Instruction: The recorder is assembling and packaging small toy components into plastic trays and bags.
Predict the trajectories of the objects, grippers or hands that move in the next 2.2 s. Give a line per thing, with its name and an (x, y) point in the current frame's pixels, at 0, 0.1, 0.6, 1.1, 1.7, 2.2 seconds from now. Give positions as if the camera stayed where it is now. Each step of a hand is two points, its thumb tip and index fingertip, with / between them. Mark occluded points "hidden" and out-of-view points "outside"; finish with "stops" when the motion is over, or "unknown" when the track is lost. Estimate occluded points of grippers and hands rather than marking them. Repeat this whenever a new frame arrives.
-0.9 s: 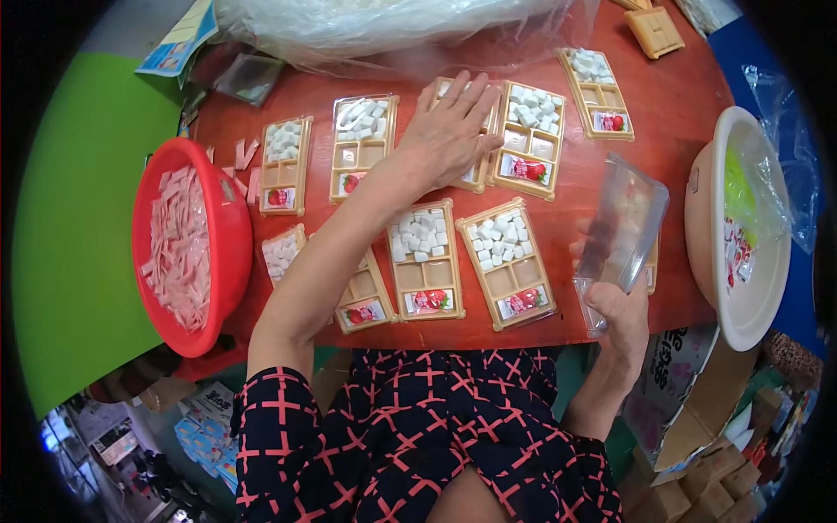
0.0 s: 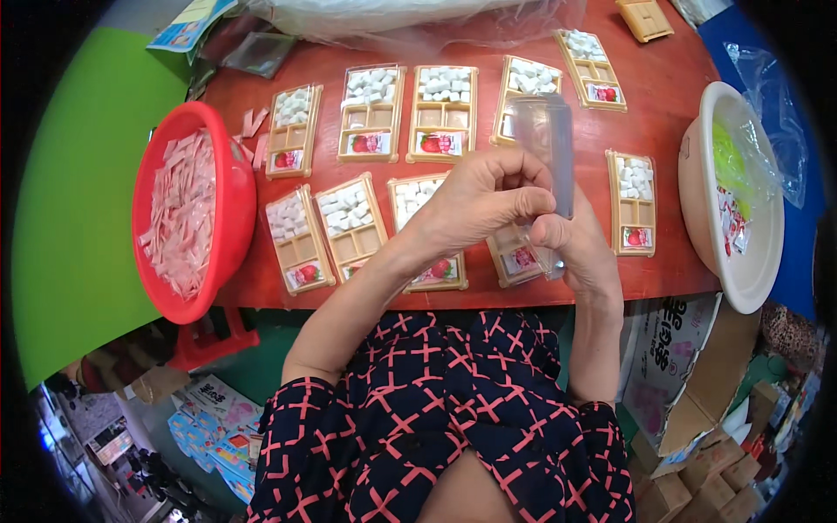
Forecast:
stack of clear plastic lids: (545, 177) (538, 183) (520, 203) (571, 201) (642, 165) (656, 212)
single clear plastic lid: hidden hidden hidden hidden (606, 151) (422, 80)
left hand: (548, 198)/(550, 194) (543, 200)/(545, 199) (528, 216)/(532, 215) (578, 216)/(576, 216) (595, 173)/(577, 133) (416, 97)/(404, 81)
right hand: (543, 229)/(515, 169) (542, 237)/(510, 175) (525, 269)/(496, 193) (608, 261)/(537, 184) (610, 208)/(621, 154) (637, 243)/(639, 188)

